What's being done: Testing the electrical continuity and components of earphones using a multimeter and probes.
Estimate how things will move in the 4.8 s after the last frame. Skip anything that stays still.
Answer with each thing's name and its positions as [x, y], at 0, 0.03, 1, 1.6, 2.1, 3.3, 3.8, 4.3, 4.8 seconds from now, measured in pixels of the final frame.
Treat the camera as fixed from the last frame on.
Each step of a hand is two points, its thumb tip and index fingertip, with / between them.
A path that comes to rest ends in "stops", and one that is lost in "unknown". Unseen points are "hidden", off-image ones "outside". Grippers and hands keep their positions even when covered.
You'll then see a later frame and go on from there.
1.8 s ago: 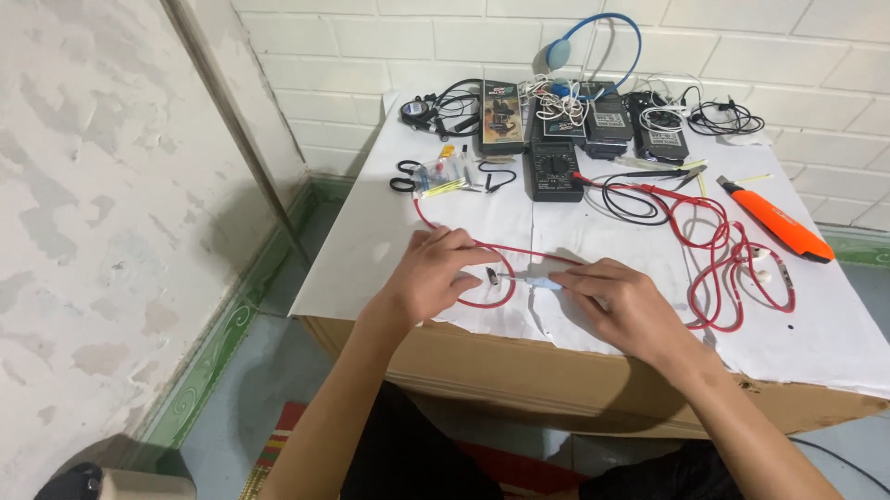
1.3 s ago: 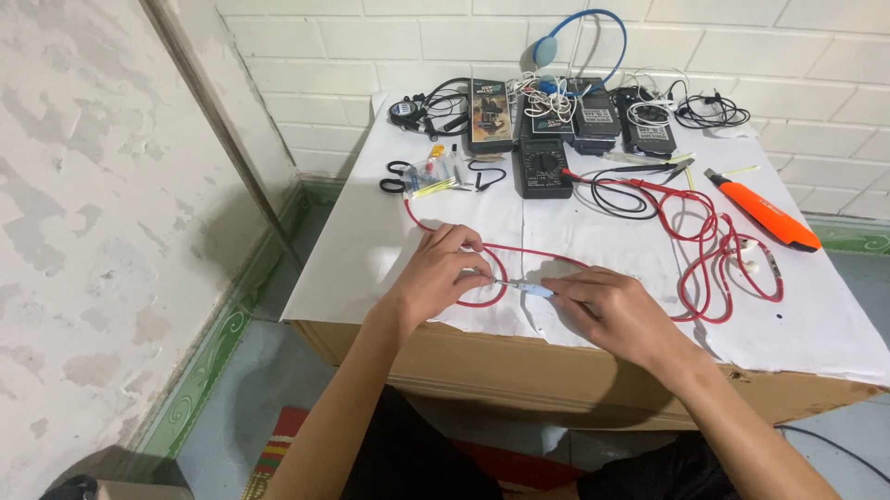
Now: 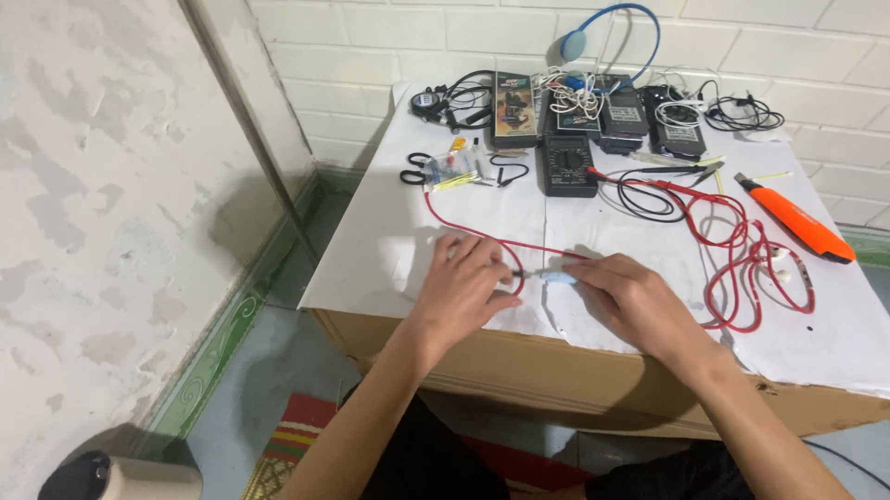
red braided earphones with white earbuds: [556, 251] [556, 251] [535, 247] [532, 243] [543, 242] [541, 243] [536, 243] [542, 244] [543, 246]
light blue cleaning brush: [576, 281] [576, 277] [561, 266] [553, 267] [553, 269] [567, 270] stops
clear plastic bag of yellow swabs: [452, 171] [452, 171] [455, 170] [477, 180] stops
left hand: [514, 303]/[501, 286] [512, 301]/[500, 287] [479, 293]/[455, 281] [474, 304]/[464, 303] [485, 287]/[476, 282] [492, 275]/[484, 272] [472, 293]/[468, 291] [512, 267]/[511, 239] [508, 281]/[497, 277]
right hand: [575, 285]/[562, 270] [578, 283]/[564, 267] [568, 276]/[550, 263] [558, 277]/[541, 266] [560, 279]/[541, 265] [565, 273]/[550, 261] [579, 267]/[560, 254] [586, 273]/[569, 259] [577, 272]/[561, 259]

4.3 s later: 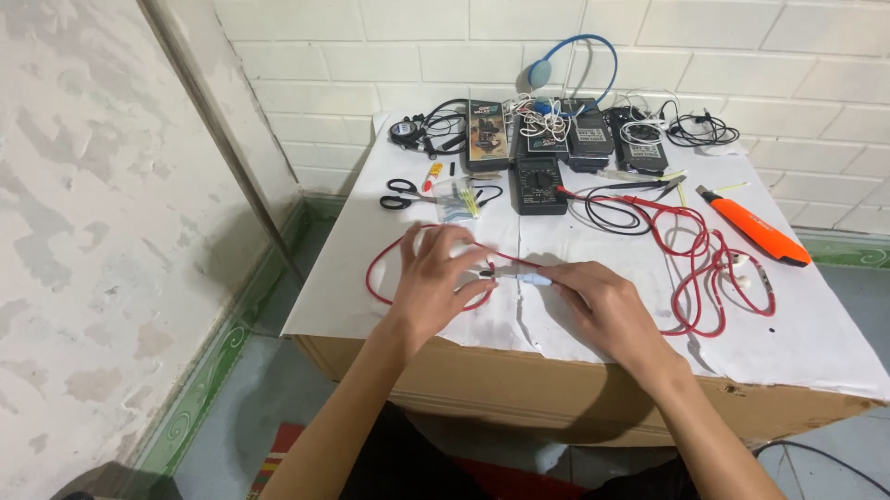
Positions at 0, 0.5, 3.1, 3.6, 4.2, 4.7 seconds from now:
red braided earphones with white earbuds: [517, 260] [520, 262] [561, 269] [567, 272] [586, 296] [609, 283]
light blue cleaning brush: [548, 282] [546, 280] [826, 342] [873, 341] [810, 290] [803, 207]
left hand: [489, 283]/[487, 256] [487, 297]/[476, 293] unknown
right hand: [558, 286]/[541, 274] [550, 285]/[534, 273] [798, 331]/[792, 335] [866, 353]/[862, 338] [783, 283]/[789, 274] [777, 212]/[780, 210]

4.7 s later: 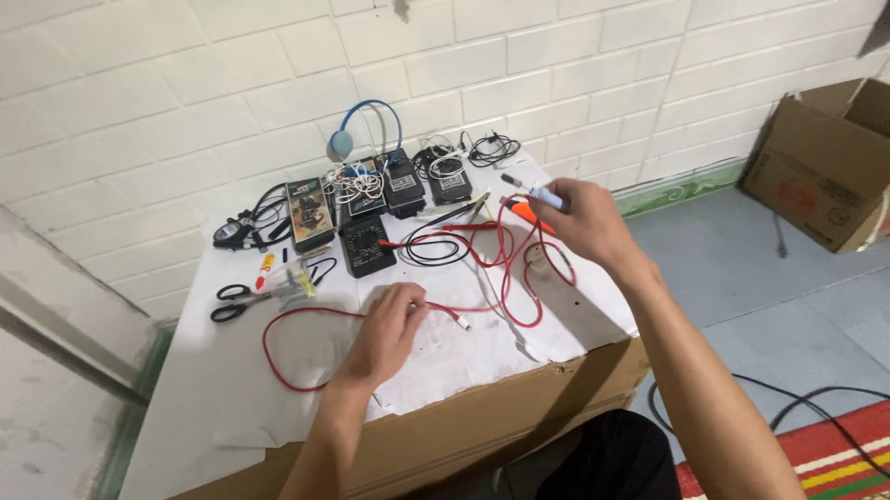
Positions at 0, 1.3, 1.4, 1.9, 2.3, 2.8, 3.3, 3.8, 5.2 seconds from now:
red braided earphones with white earbuds: [452, 310] [415, 343] [416, 356] [381, 354] [381, 333] [361, 333] [343, 340] [378, 355] [370, 354]
light blue cleaning brush: [551, 199] [544, 251] [537, 263] [491, 275] [455, 236] [550, 286] [536, 319] [543, 345] [526, 241]
left hand: [424, 311]/[425, 307] [383, 362]/[390, 339] [380, 370]/[387, 346] [359, 381]/[333, 306] [435, 280]/[440, 285] [343, 269]/[259, 276] [443, 322]/[439, 317] [507, 304]/[508, 299] [492, 286]/[497, 291]
right hand: [534, 209]/[540, 205] [528, 269]/[540, 259] [523, 277]/[533, 264] [466, 287]/[473, 283] [436, 261]/[441, 254] [542, 292]/[547, 274] [529, 335]/[531, 301] [524, 357]/[541, 335] [498, 260]/[517, 193]

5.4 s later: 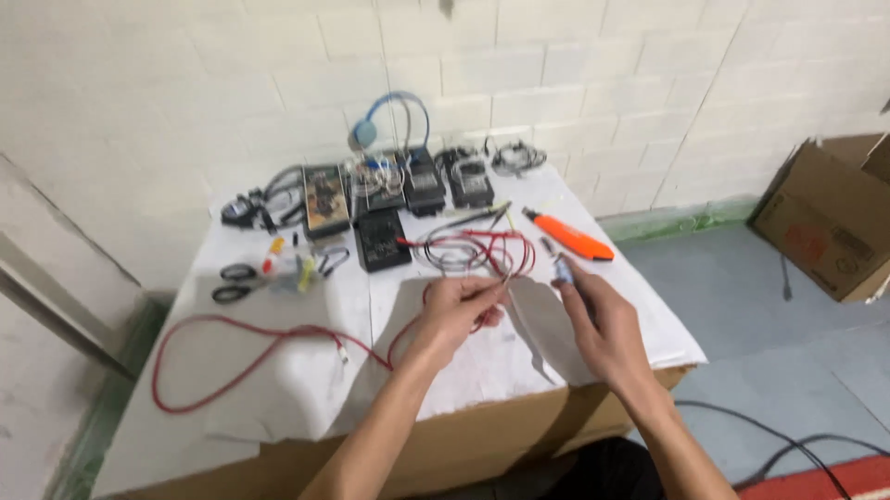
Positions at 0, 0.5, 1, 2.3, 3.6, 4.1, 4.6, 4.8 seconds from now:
red braided earphones with white earbuds: [387, 361] [392, 362] [363, 350] [384, 359] [457, 152] outside [371, 207] [360, 197]
light blue cleaning brush: [567, 278] [545, 305] [523, 298] [586, 302] stops
left hand: [504, 289]/[505, 285] [505, 289]/[503, 280] [471, 298]/[457, 254] [461, 282]/[474, 250] [431, 177]/[420, 185] unknown
right hand: [557, 290]/[559, 262] [535, 313]/[531, 292] [508, 307]/[497, 291] [499, 269]/[481, 271] unknown

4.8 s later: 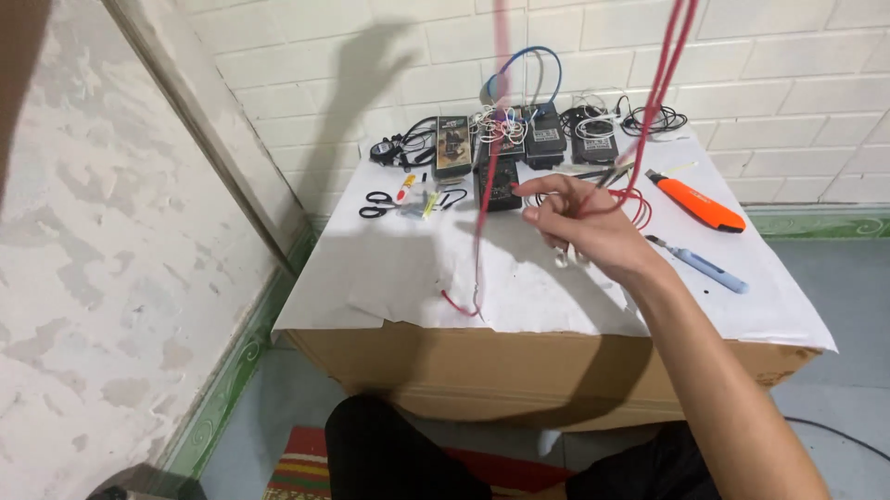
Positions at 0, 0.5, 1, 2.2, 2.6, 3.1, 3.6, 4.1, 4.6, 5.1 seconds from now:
red braided earphones with white earbuds: [498, 125] [514, 56] [479, 72] [459, 270] [469, 269] [464, 245] [463, 251] [467, 259] [464, 255] [459, 247]
red multimeter probe: [619, 193] [619, 193] [619, 193] [619, 193] [619, 193] [600, 192] [609, 159] [606, 140] [603, 181] [584, 221]
left hand: [303, 113]/[329, 81] outside outside [520, 268]/[540, 275] [525, 264]/[542, 272] [542, 223]/[540, 236] [522, 195]/[538, 197] [522, 214]/[532, 217] [525, 215]/[531, 225] [525, 219]/[522, 237]
right hand: [526, 217]/[519, 189] [449, 193]/[453, 191] [578, 147]/[607, 148] [540, 242]/[520, 212] [764, 230]/[742, 209] [594, 192]/[597, 184] [606, 166]/[599, 164] [651, 135]/[593, 133] [590, 181]/[584, 176] [571, 217]/[571, 219]

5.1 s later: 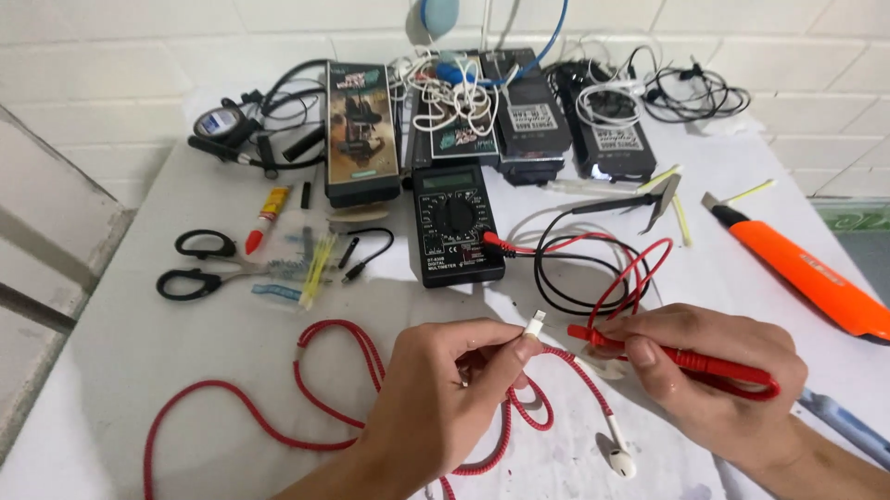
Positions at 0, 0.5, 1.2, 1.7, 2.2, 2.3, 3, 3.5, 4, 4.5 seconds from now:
red braided earphones with white earbuds: [382, 417] [383, 420] [378, 419] [355, 458] [364, 466] [360, 465] [359, 461] [363, 461] [359, 460] [353, 465]
red multimeter probe: [665, 356] [661, 355] [660, 358] [712, 288] [678, 372] [664, 369] [679, 394] [672, 389] [679, 385] [669, 378]
left hand: [531, 342]/[522, 380] [533, 344]/[507, 389] [535, 350]/[530, 381] [544, 361]/[556, 358] [534, 378]/[545, 381] [536, 379]/[546, 385] [545, 394]/[557, 390] [539, 383]/[553, 387] [541, 389]/[554, 386] [542, 391]/[556, 385]
right hand: [631, 339]/[621, 331] [624, 342]/[609, 334] [625, 345]/[612, 338] [627, 279]/[637, 262] [580, 359]/[586, 336] [584, 355]/[589, 338] [589, 370]/[595, 367] [590, 367]/[594, 360] [585, 369]/[591, 362] [585, 364]/[588, 355]

